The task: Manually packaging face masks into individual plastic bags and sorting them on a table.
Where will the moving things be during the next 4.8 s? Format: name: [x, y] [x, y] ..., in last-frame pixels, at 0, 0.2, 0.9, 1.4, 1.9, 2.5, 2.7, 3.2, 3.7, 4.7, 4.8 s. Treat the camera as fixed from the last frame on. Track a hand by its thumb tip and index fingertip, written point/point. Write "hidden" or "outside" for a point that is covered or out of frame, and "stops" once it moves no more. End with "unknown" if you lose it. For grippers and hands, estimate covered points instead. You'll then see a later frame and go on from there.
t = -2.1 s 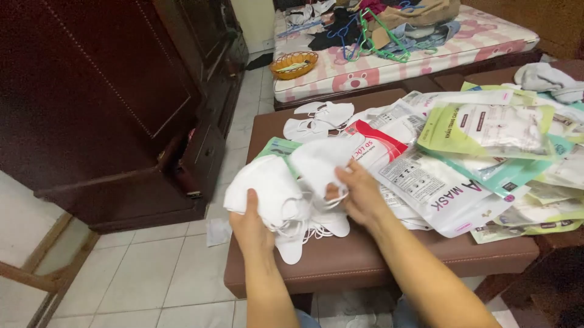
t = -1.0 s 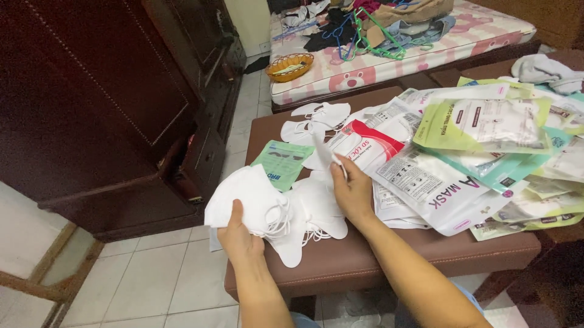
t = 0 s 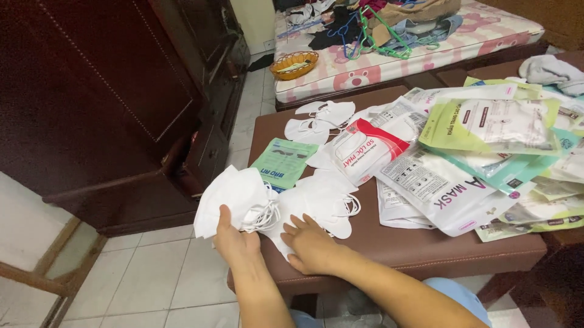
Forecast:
stack of white face masks: [236, 200] [234, 200] [277, 191] [307, 216] [324, 203] [326, 206] [328, 214] [332, 217] [310, 199] stops
left hand: [223, 206]/[221, 205] [223, 206]/[220, 204] [283, 187]/[269, 186] [292, 192]/[273, 181] [338, 220]/[306, 174] [338, 216]/[326, 176] [341, 216]/[313, 176] [333, 219]/[315, 180] [294, 185]/[313, 178] stops
right hand: [290, 258]/[283, 238] [292, 247]/[292, 244] [287, 227]/[274, 211] [324, 212]/[320, 198] [338, 236]/[335, 196] [336, 222]/[330, 193] [330, 226]/[338, 221] [333, 224]/[330, 211] [343, 204]/[335, 187] [332, 213]/[326, 187] [332, 217]/[325, 187]

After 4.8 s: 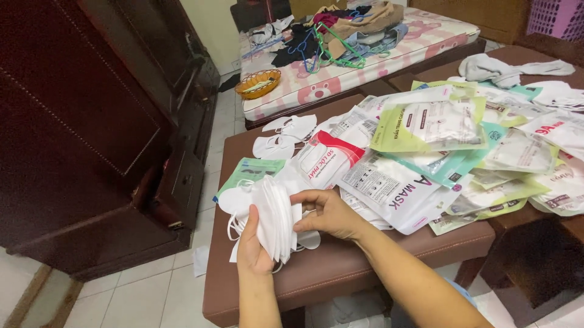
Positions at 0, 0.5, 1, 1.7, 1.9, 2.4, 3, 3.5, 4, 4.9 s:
right hand: [296, 231]/[288, 202] [295, 209]/[288, 204] [296, 207]/[295, 171] [293, 208]/[284, 201] [289, 213]/[284, 202] [292, 214]/[286, 186] [288, 212]/[282, 196] [286, 218]/[280, 206] [286, 215]/[279, 204] [289, 214]/[287, 174]

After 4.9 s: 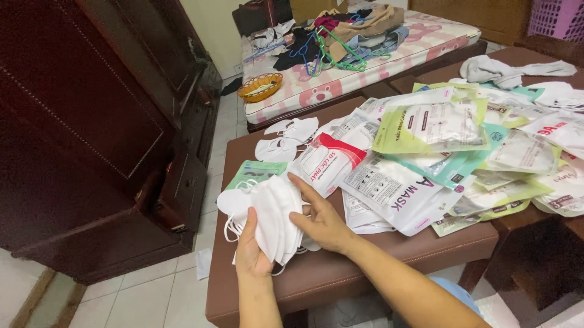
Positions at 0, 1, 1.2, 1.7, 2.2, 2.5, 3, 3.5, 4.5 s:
stack of white face masks: [275, 218] [298, 183] [311, 169] [315, 172] [307, 179] [277, 218] [294, 227] [298, 222] hidden
green Bao An 9A mask bag: [254, 176] [254, 176] [254, 176] [244, 184] [250, 201] [281, 225] [281, 218] [303, 202] [322, 189]
left hand: [251, 208]/[273, 195] [244, 219]/[231, 214] [245, 229]/[240, 230] [242, 217]/[237, 195] [248, 209]/[251, 206] [267, 214]/[268, 209] [263, 222]/[267, 221] [279, 214]/[281, 207] [335, 236]/[335, 221]
right hand: [291, 215]/[289, 176] [314, 190]/[316, 176] [324, 179]/[329, 165] [326, 179]/[331, 166] [325, 186]/[327, 170] [299, 218]/[294, 203] [313, 224]/[294, 207] [307, 220]/[302, 215] [304, 218]/[308, 220]

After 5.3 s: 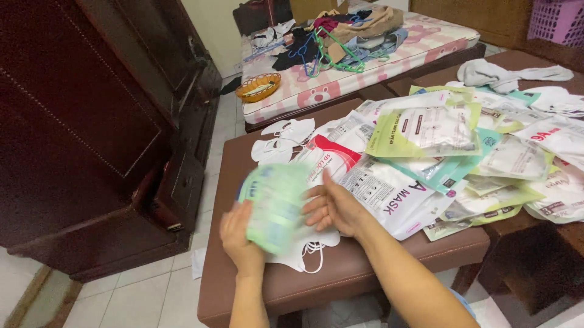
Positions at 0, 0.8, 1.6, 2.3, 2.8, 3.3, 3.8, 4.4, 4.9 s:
green Bao An 9A mask bag: [276, 206] [333, 151] [274, 203] [304, 232] [297, 234] [289, 232] [310, 193] [271, 191] [326, 156]
bunch of white face masks: [303, 246] [303, 246] [303, 246] [303, 246] [303, 246] [303, 246] [303, 246] [303, 246] [281, 238]
left hand: [251, 219]/[250, 205] [283, 245]/[266, 236] [225, 214]/[241, 200] [257, 210]/[262, 214] [279, 217]/[277, 216] [247, 211]/[254, 216] [253, 216]/[256, 219] [263, 210]/[267, 201] [280, 239]/[260, 225]
right hand: [326, 169]/[303, 197] [356, 159]/[356, 165] [305, 199]/[301, 197] [309, 199]/[309, 198] [302, 202]/[304, 200] [303, 202]/[301, 200] [334, 170]/[332, 167] [301, 196]/[305, 190] [334, 169]/[349, 148]

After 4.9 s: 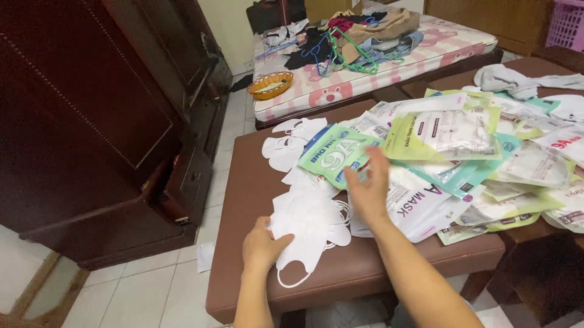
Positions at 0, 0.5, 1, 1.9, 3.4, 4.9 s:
bunch of white face masks: [299, 233] [259, 213] [265, 213] [266, 214] [265, 212] [248, 212]
left hand: [290, 236]/[269, 221] [238, 221]/[227, 208] [244, 219]/[233, 195] [241, 219]/[235, 201] [241, 211]/[248, 207] [224, 216]/[230, 210]
right hand: [347, 169]/[363, 148] [316, 228]/[310, 206] [321, 192]/[318, 181] [295, 220]/[294, 209] [313, 226]/[319, 231] [303, 231]/[312, 238]

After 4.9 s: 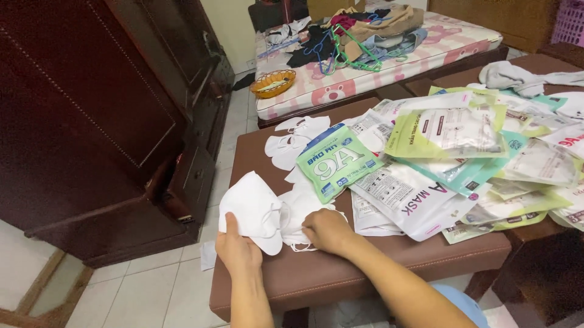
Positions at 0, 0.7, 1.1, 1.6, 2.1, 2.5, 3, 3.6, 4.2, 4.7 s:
bunch of white face masks: [252, 211] [287, 210] [249, 213] [258, 215] [275, 219] [245, 217] [272, 223] [263, 217] [246, 222] [286, 223]
left hand: [228, 215]/[234, 209] [252, 207]/[273, 199] [227, 216]/[230, 210] [241, 211]/[241, 205] [266, 210]/[264, 207] [230, 216]/[228, 213] [254, 215]/[236, 195] [245, 213]/[241, 208] [229, 219]/[226, 217] [235, 208]/[271, 199]
right hand: [306, 230]/[316, 236] [311, 194]/[308, 191] [312, 238]/[314, 215] [328, 206]/[324, 202] [319, 189]/[319, 186] [322, 226]/[324, 194] [318, 190]/[313, 182] [303, 204]/[305, 213] [307, 200]/[309, 188] [300, 212]/[299, 202]

